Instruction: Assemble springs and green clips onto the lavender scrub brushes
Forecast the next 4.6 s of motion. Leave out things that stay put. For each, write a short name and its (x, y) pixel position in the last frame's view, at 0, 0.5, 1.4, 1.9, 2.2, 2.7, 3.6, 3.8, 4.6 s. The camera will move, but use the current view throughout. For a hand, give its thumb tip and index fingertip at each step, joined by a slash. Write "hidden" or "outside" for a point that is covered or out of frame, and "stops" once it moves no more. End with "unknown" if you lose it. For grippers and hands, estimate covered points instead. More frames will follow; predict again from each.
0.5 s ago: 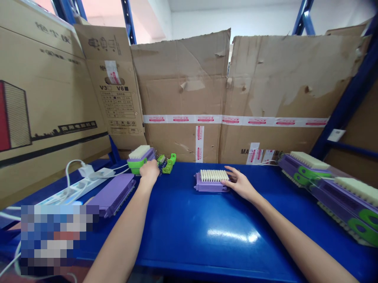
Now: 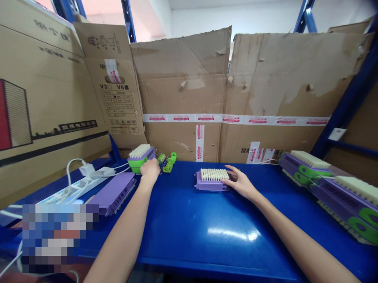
left hand: (156, 166)/(155, 164) (157, 166)/(155, 164) (157, 167)/(155, 165) (156, 167)/(154, 165) (156, 166)/(154, 165) (157, 166)/(154, 165) (156, 164)/(153, 164) (154, 161)/(153, 161) (156, 152)/(152, 154)

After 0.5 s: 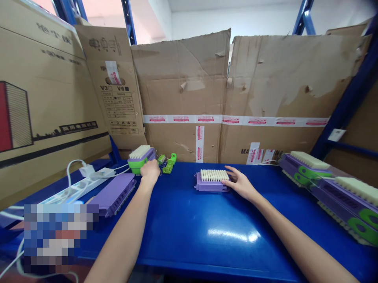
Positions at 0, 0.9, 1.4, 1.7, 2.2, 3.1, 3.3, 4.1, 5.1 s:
left hand: (157, 167)/(155, 165) (157, 168)/(155, 166) (156, 168)/(154, 166) (156, 167)/(154, 166) (157, 167)/(154, 166) (155, 165)/(153, 165) (154, 162)/(153, 162) (156, 153)/(152, 155) (157, 154)/(154, 155)

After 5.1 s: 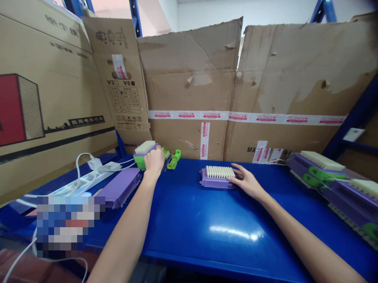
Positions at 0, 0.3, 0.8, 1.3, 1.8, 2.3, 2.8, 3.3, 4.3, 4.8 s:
green U-shaped end clip: (172, 163) (172, 163) (172, 163) (172, 163) (172, 163) (172, 163) (172, 163) (172, 163) (173, 162) (209, 154)
left hand: (162, 149)/(159, 151) (162, 149)/(160, 150) (162, 149)/(161, 149) (161, 152)/(164, 146) (164, 153)/(166, 152) (163, 152)/(166, 149) (162, 155)/(167, 151) (164, 154)/(169, 149) (169, 168)/(170, 164) (206, 163)/(207, 165)
right hand: (228, 177)/(230, 163) (228, 177)/(230, 163) (228, 177)/(230, 163) (228, 177)/(230, 163) (228, 177)/(230, 163) (228, 177)/(230, 163) (228, 177)/(230, 163) (228, 177)/(230, 163) (228, 177)/(230, 163) (237, 163)/(237, 155)

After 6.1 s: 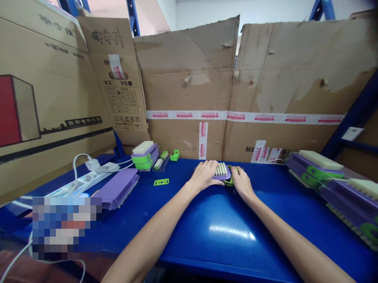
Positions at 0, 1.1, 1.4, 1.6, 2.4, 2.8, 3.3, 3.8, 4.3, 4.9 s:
green U-shaped end clip: (230, 178) hidden hidden (228, 168) (226, 169) (225, 183) (226, 179) stops
left hand: (224, 187)/(218, 169) (227, 185)/(231, 166) (226, 185)/(231, 168) (221, 180)/(225, 165) (217, 182)/(221, 166) (216, 178)/(213, 162) (196, 159)/(193, 157) (165, 160)/(161, 160) (161, 164)/(163, 161) (162, 187)/(164, 180)
right hand: (233, 167)/(227, 168) (231, 167)/(229, 159) (233, 166)/(228, 160) (230, 169)/(230, 159) (229, 167)/(224, 169) (232, 169)/(230, 164) (224, 179)/(223, 164) (225, 178)/(222, 165) stops

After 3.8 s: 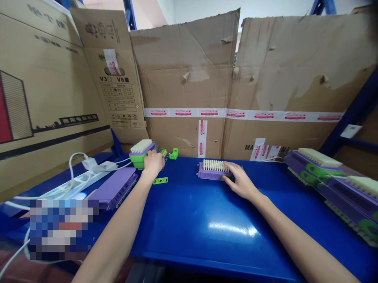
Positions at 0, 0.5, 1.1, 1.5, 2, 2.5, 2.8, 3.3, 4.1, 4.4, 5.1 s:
lavender scrub brush: (214, 170) (214, 170) (214, 170) (214, 170) (214, 170) (214, 170) (215, 168) (220, 163) stops
flat green slotted clip: (161, 180) (161, 180) (161, 182) (168, 178) (168, 178) (168, 178) (168, 178) (168, 178) (169, 177) (191, 174) (213, 173)
metal coil spring: hidden hidden hidden hidden hidden (168, 148) (180, 147) (209, 175) (225, 158) (225, 160) (235, 164)
left hand: (164, 159)/(160, 159) (160, 163)/(161, 160) (161, 186)/(163, 180) (169, 167)/(166, 164) (165, 164)/(164, 161) (165, 159)/(164, 156) (175, 157)/(175, 155) (208, 176)/(206, 173) (171, 180)/(168, 178) (192, 173)/(195, 168) (220, 176)/(219, 172)
right hand: (225, 177)/(221, 163) (225, 176)/(222, 163) (226, 176)/(223, 163) (227, 176)/(224, 163) (227, 175)/(225, 163) (227, 175)/(225, 162) (225, 173)/(228, 157) (221, 179)/(213, 171) (227, 169)/(227, 174) (223, 169)/(220, 171) (221, 171)/(220, 165)

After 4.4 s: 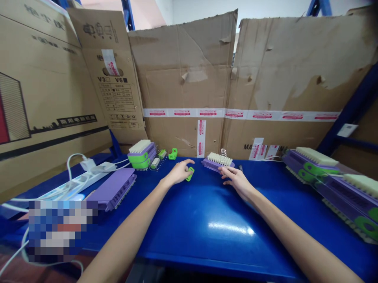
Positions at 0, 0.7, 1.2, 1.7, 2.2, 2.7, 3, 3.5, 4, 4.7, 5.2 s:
flat green slotted clip: (190, 174) (212, 172) (215, 173) (216, 171) (216, 169) (216, 168) (215, 167) (214, 172) (214, 174) (215, 177) (215, 178)
metal coil spring: (223, 160) (233, 163) (233, 162) (240, 167) (240, 166) (238, 167) (235, 169) (231, 171) (229, 173) (231, 174) (229, 176)
left hand: (191, 172)/(194, 167) (218, 175)/(217, 171) (219, 176)/(221, 173) (221, 175)/(222, 169) (219, 174)/(220, 164) (217, 166)/(219, 161) (217, 169)/(217, 155) (215, 172)/(217, 162) (214, 174)/(216, 165) (219, 178)/(222, 169) (219, 180)/(225, 172)
right hand: (221, 168)/(219, 170) (219, 170)/(219, 164) (224, 167)/(224, 168) (224, 168)/(227, 169) (219, 170)/(226, 170) (220, 168)/(226, 168) (218, 170)/(223, 169) (217, 172)/(221, 171) (216, 174)/(220, 174) stops

